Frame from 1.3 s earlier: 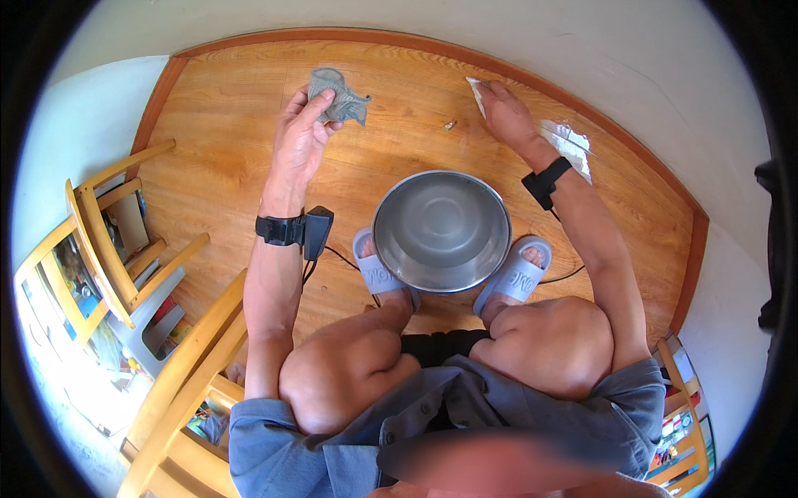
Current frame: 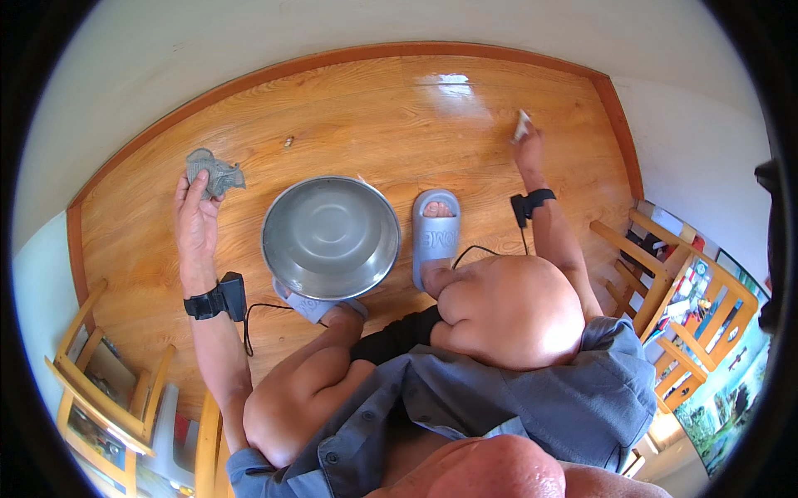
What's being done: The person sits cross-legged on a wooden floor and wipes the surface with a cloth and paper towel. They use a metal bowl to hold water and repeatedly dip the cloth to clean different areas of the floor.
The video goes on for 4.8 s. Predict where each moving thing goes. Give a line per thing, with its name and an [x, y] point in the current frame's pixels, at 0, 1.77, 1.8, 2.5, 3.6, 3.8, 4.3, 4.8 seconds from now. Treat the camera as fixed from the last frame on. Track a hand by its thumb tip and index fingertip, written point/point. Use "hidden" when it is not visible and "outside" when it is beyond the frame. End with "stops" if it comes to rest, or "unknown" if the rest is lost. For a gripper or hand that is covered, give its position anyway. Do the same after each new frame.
white paper towel: [521, 124] [316, 104] [327, 94] [295, 135] [288, 132] [275, 142] [304, 141] [276, 150]
left hand: [201, 172]/[200, 162] [198, 184]/[201, 174] stops
right hand: [518, 133]/[525, 118] [326, 102]/[320, 98] [333, 93]/[327, 87] [301, 131]/[288, 129] [288, 132]/[286, 121] [274, 142]/[273, 131] [303, 137]/[298, 133] [272, 147]/[269, 140]

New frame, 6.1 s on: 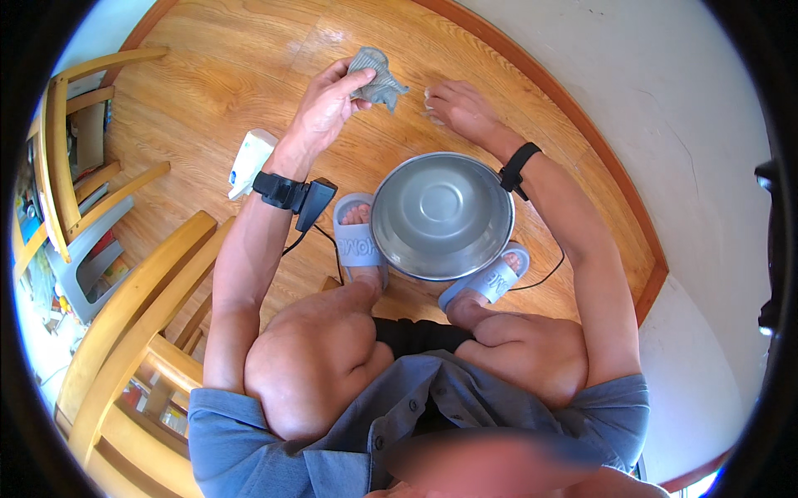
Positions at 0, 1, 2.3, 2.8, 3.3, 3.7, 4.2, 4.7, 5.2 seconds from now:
gray cloth: [377, 78] [393, 70] [519, 124] [569, 188] [560, 219] [591, 181] [609, 155] [581, 142] [576, 200]
white paper towel: [431, 107] [509, 111] hidden [494, 104] [495, 110] [365, 55] [384, 90] [384, 100] [421, 97]
left hand: [369, 69]/[373, 64] [385, 62]/[390, 54] [493, 126]/[504, 109] [423, 86]/[421, 71] [489, 111]/[498, 99] [361, 59]/[363, 49] [381, 94]/[385, 86] [382, 100]/[389, 92] [419, 103]/[426, 95]
right hand: [436, 114]/[432, 104] [514, 110]/[517, 103] [520, 136]/[516, 113] [566, 189]/[568, 189] [558, 216]/[555, 219] [596, 179]/[593, 177] [611, 150]/[611, 151] [583, 139]/[583, 137] [577, 199]/[576, 197]

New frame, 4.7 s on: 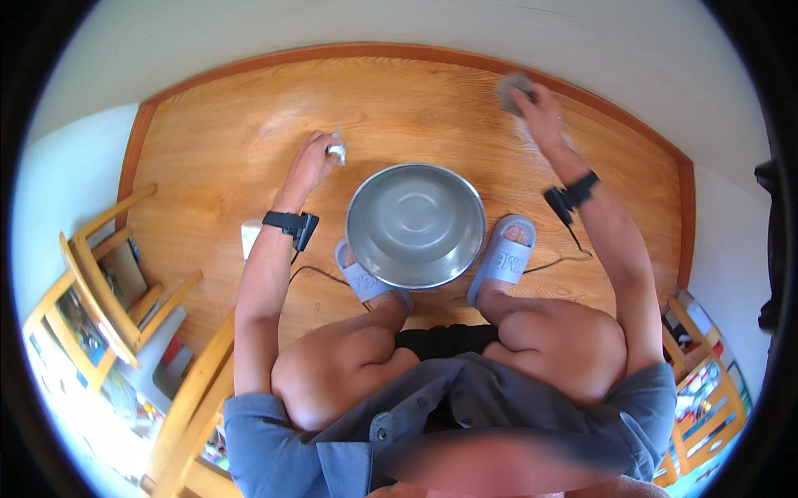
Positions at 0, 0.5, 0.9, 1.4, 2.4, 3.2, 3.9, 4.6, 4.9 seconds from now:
gray cloth: [515, 93] [547, 148] [543, 148] [541, 156] hidden hidden [515, 225] stops
white paper towel: [337, 152] [363, 135] [386, 108] [341, 146] [385, 128] [399, 118] [307, 139] [386, 142] [344, 169]
metal bowl: [415, 225] [415, 225] [415, 225] [415, 225] [432, 238] [442, 257] stops
left hand: [333, 153]/[336, 144] [361, 141]/[363, 132] [381, 113]/[385, 107] [338, 154]/[340, 146] [328, 150]/[329, 143] [389, 143]/[391, 117] [305, 154]/[295, 152] [387, 143]/[380, 145] [344, 170]/[336, 169]
right hand: [513, 90]/[516, 87] [547, 147]/[547, 146] [544, 147]/[543, 144] [543, 155]/[540, 150] [491, 232]/[494, 236] [501, 246]/[496, 243] [505, 232]/[497, 215] [506, 225]/[501, 213] [508, 222]/[502, 209]

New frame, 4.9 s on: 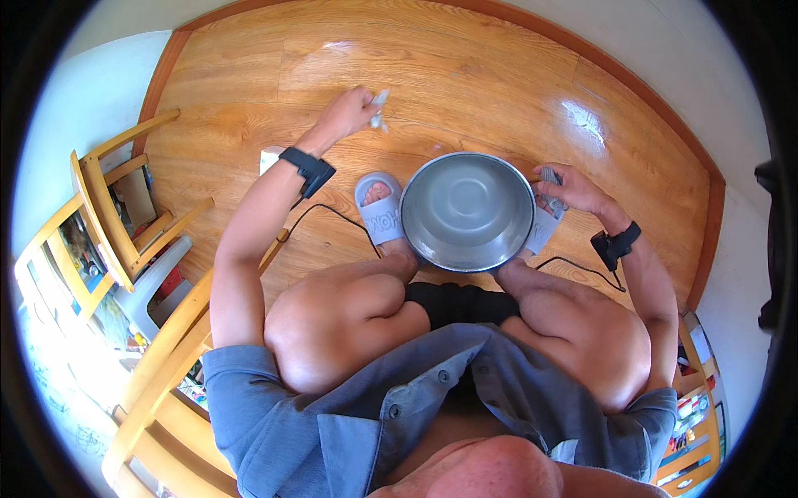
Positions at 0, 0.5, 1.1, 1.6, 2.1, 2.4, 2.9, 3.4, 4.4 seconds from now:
gray cloth: [549, 187] [548, 186] [545, 181] [548, 172] [551, 160] stops
white paper towel: [378, 110] [398, 142] [354, 90] [423, 78] [451, 65] [441, 45] [463, 50] [367, 59] [474, 80]
left hand: [379, 107]/[371, 107] [406, 143]/[405, 146] [359, 89]/[353, 97] [428, 78]/[422, 87] [453, 65]/[445, 67] [434, 47]/[432, 40] [457, 47]/[456, 41] [363, 63]/[359, 61] [454, 83]/[456, 78]
right hand: [540, 187]/[536, 174] [539, 188]/[534, 178] [540, 186]/[534, 173] [540, 180]/[536, 169] [542, 170]/[539, 159] [545, 172]/[541, 163] [544, 171]/[540, 160] [543, 169]/[539, 159] [545, 148]/[537, 147]

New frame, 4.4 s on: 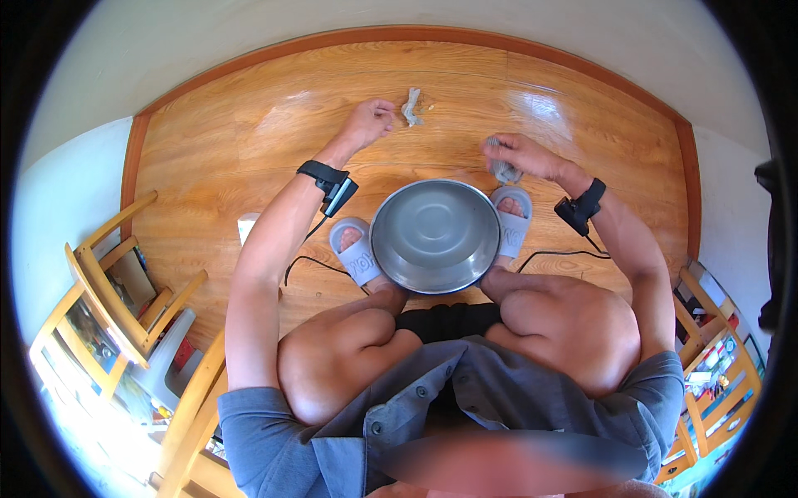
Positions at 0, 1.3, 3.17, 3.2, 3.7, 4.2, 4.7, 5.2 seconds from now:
gray cloth: [503, 162] [320, 126] [294, 149] [294, 148] [295, 148] [289, 150] stops
white paper towel: [411, 107] [402, 109] [477, 102] [464, 100] [542, 119] [556, 114] [631, 169] [497, 88]
left hand: [393, 116]/[395, 110] [320, 120]/[323, 115] [294, 147]/[287, 142] [295, 147]/[286, 142] [295, 147]/[287, 142] [288, 148]/[282, 142] stops
right hand: [491, 154]/[485, 155] [414, 103]/[407, 99] [494, 109]/[495, 110] [475, 105]/[476, 104] [561, 113]/[565, 110] [556, 122]/[556, 121] [627, 169]/[624, 171] [507, 102]/[508, 98]

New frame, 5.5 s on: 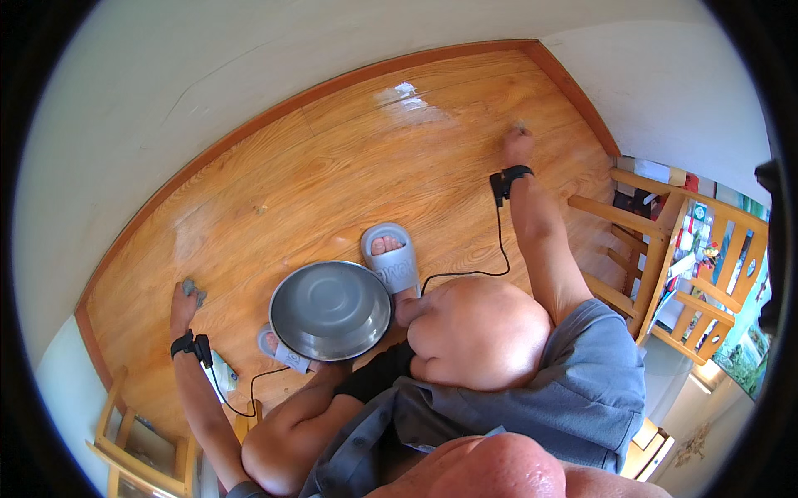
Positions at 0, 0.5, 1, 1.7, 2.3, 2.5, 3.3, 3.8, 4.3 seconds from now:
gray cloth: [194, 293] [194, 289] [195, 292] [197, 286] [198, 283] [200, 283] [199, 282] [199, 282] [195, 275]
white paper towel: [520, 128] [346, 123] [496, 99] [298, 146] [438, 107] [339, 139] [390, 147] [345, 128] [456, 139]
left hand: [192, 291]/[187, 285] [192, 288]/[189, 283] [195, 291]/[189, 286] [195, 287]/[189, 281] [199, 287]/[191, 281] [198, 286]/[190, 279] [199, 285]/[191, 278] [198, 286]/[192, 279] [195, 271]/[194, 275]
right hand: [504, 123]/[505, 125] [351, 135]/[347, 128] [490, 98]/[489, 100] [318, 148]/[308, 141] [436, 120]/[435, 114] [344, 149]/[338, 140] [399, 162]/[394, 151] [348, 129]/[347, 116] [456, 149]/[458, 146]

